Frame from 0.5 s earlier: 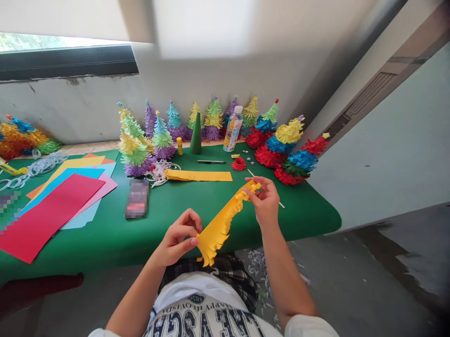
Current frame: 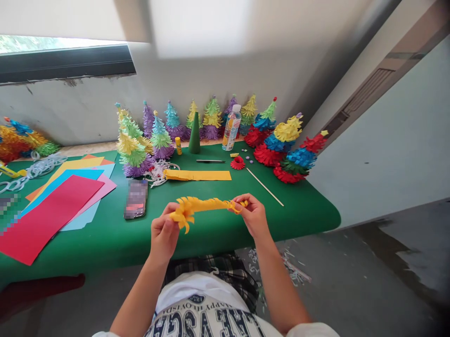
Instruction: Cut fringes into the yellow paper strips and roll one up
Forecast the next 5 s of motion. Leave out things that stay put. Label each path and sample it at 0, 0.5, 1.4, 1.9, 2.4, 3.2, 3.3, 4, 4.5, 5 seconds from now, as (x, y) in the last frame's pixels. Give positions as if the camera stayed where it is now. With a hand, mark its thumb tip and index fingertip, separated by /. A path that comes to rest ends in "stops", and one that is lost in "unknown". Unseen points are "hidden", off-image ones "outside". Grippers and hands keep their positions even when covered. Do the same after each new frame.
fringed yellow paper strip: (207, 204) (201, 212) (225, 218) (233, 217) (238, 227) (207, 207) (203, 207) (196, 213) (204, 215) (224, 221)
left hand: (170, 218)/(181, 227) (170, 200)/(176, 205) (195, 216)/(196, 221) (199, 221)/(201, 228) (207, 242)/(207, 251) (186, 219)/(195, 219) (181, 213)/(189, 212) unknown
right hand: (234, 203)/(237, 203) (230, 227)/(233, 210) (264, 221)/(263, 215) (264, 216)/(257, 211) (259, 201)/(257, 201) (231, 220)/(228, 208) (227, 224)/(225, 208) (218, 232)/(221, 220) (232, 232)/(223, 228) (247, 208)/(242, 210)

